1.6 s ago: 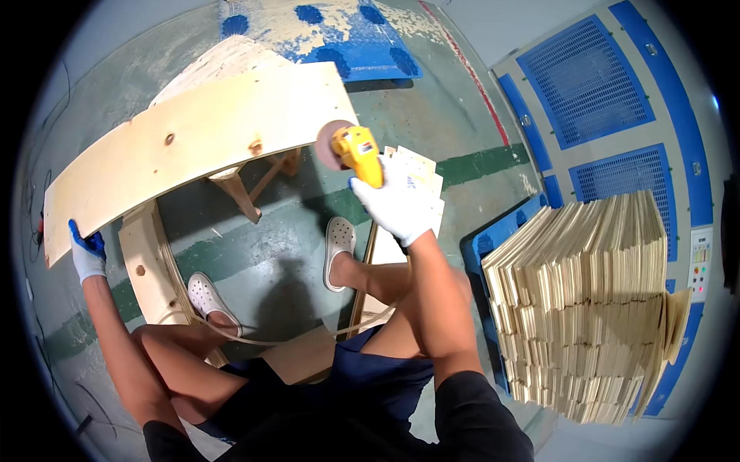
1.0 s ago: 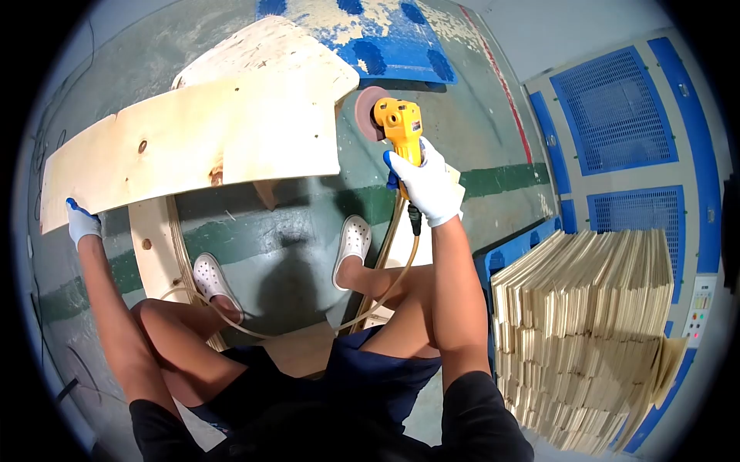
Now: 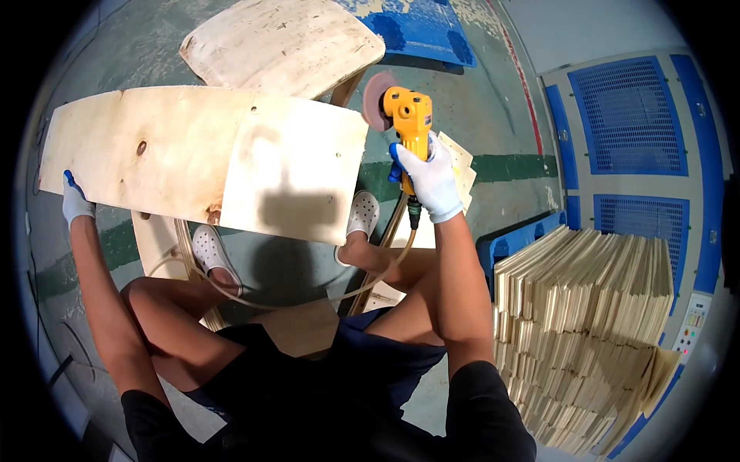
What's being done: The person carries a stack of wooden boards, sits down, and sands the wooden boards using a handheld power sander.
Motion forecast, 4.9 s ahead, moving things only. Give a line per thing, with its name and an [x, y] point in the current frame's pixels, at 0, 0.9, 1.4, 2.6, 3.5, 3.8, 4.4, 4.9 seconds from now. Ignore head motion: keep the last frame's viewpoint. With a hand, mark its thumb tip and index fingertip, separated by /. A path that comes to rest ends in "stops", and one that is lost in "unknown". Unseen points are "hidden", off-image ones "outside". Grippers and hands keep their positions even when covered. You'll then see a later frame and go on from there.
yellow power sander: [409, 120] [404, 131] [381, 198] [379, 236] [510, 161] [529, 172] [498, 145] [476, 113]
curved plywood board: [194, 155] [195, 149] [197, 147] [198, 141] hidden [292, 44] [276, 53] [272, 59]
right hand: [397, 144]/[401, 135] [395, 160]/[398, 144] [379, 231]/[381, 196] [377, 263]/[376, 234] [477, 167]/[479, 147] [509, 178]/[509, 158] [482, 149]/[473, 139] [457, 124]/[461, 121]

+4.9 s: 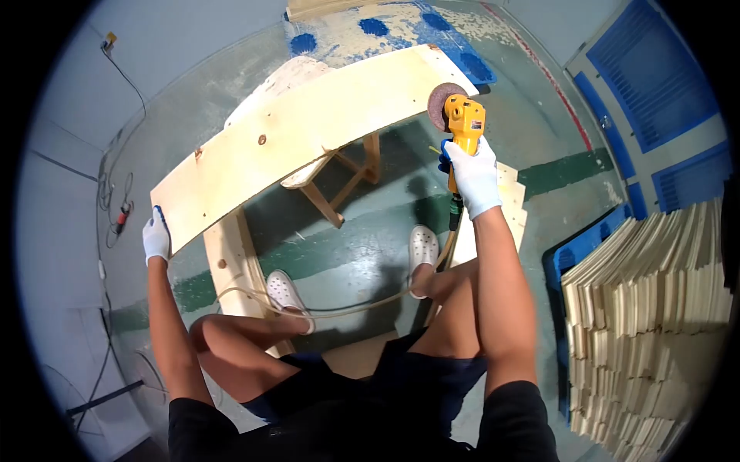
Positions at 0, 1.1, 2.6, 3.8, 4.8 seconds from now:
yellow power sander: [464, 125] [380, 170] [317, 198] [277, 209] [244, 248]
curved plywood board: [303, 125] [319, 144] [302, 151] [281, 158] [265, 177]
left hand: [157, 204]/[162, 216] [180, 230]/[176, 216] [186, 219]/[196, 224] [204, 231]/[205, 219] [204, 227]/[216, 243]
right hand: [449, 140]/[456, 137] [375, 195]/[390, 183] [322, 220]/[336, 204] [284, 232]/[292, 214] [253, 267]/[262, 254]

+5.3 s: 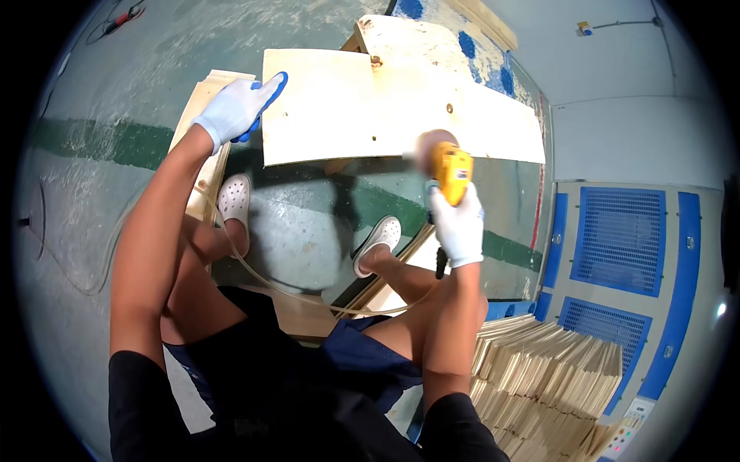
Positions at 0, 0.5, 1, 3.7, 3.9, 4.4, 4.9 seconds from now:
yellow power sander: [450, 172] [416, 176] [478, 187] [506, 190] [499, 187] [530, 208] [513, 192]
curved plywood board: [419, 111] [421, 111] [377, 108] [354, 94] [355, 93] [365, 95] [350, 89]
left hand: [283, 77]/[256, 110] [255, 71]/[258, 72] [189, 46]/[186, 46] [156, 49]/[157, 47] [156, 49]/[158, 46] [172, 45]/[167, 48] [161, 53]/[159, 49]
right hand: [436, 185]/[448, 183] [416, 198]/[428, 192] [469, 201]/[478, 200] [491, 202]/[499, 203] [489, 200]/[498, 199] [519, 207]/[517, 211] [503, 201]/[506, 206]

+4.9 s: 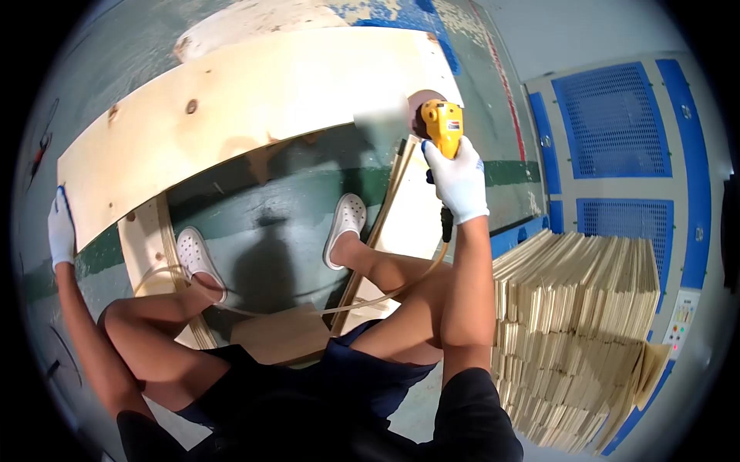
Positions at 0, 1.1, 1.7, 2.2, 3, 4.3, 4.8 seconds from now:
yellow power sander: [443, 127] [271, 177] [274, 146] [304, 106] [485, 138] [463, 152] [446, 144]
curved plywood board: [240, 97] [277, 106] [276, 92] [276, 76] [253, 86] [283, 62] [279, 63]
left hand: [64, 186]/[64, 180] [115, 177]/[117, 162] [121, 143]/[137, 148] [120, 135]/[124, 140] [56, 187]/[65, 175] [153, 123]/[165, 112] [153, 126]/[163, 113]
right hand: [432, 145]/[443, 148] [274, 207]/[298, 182] [267, 180]/[295, 159] [292, 138]/[319, 127] [488, 129]/[473, 126] [466, 138]/[457, 142] [445, 128]/[438, 132]

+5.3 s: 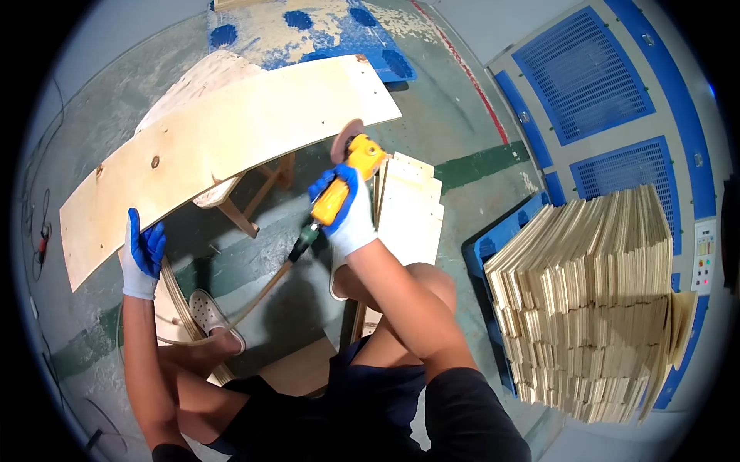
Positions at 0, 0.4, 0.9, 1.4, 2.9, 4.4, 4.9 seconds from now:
yellow power sander: [350, 171] [369, 164] [340, 189] [298, 199] [201, 111] [196, 134] [196, 134]
curved plywood board: [220, 132] [211, 136] [170, 158] [149, 172] [40, 229] [464, 287] [483, 300]
left hand: [133, 218]/[138, 204] [130, 213]/[147, 209] [127, 207]/[154, 209] [128, 211]/[150, 206] [50, 308]/[49, 289] [330, 234]/[362, 206] [450, 247]/[450, 231]
right hand: [343, 163]/[339, 165] [363, 153]/[358, 159] [334, 179]/[327, 184] [291, 191]/[285, 194] [193, 126]/[208, 120] [515, 356]/[509, 340] [468, 386]/[464, 374]

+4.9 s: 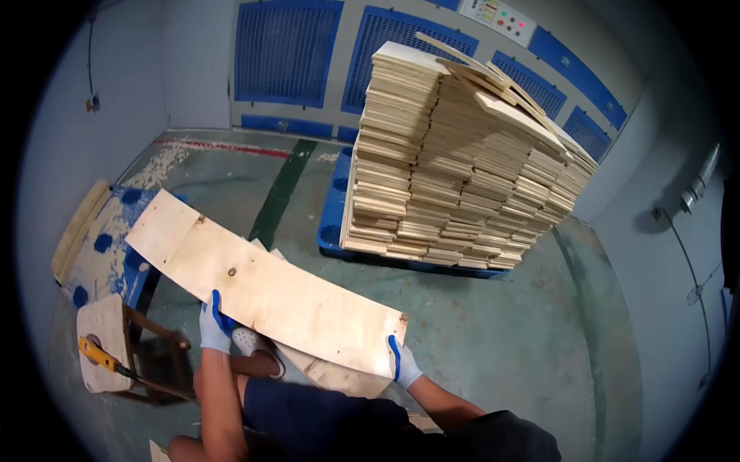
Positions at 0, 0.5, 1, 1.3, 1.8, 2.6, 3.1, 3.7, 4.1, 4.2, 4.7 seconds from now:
yellow power sander: [98, 355] [98, 355] [98, 355] [98, 355] [98, 355] [98, 355] [98, 355] [97, 355] [103, 348] [103, 347] [99, 329]
curved plywood board: [260, 289] [373, 214] [581, 71] [556, 73] hidden hidden hidden hidden hidden hidden hidden
plywood board with dark knots: [158, 452] [158, 452] [158, 452] [158, 452] [158, 452] outside outside outside hidden hidden hidden
left hand: [214, 287]/[217, 277] [257, 177]/[272, 146] [406, 340]/[390, 287] [215, 394]/[221, 373] outside outside outside outside unknown
right hand: [390, 334]/[381, 330] [436, 368]/[422, 352] [590, 115]/[554, 105] [293, 299]/[293, 277] [177, 440]/[168, 432] [179, 452]/[178, 450] outside [104, 386]/[92, 356] [113, 371]/[110, 353] [113, 370]/[111, 354] [101, 368]/[98, 360]

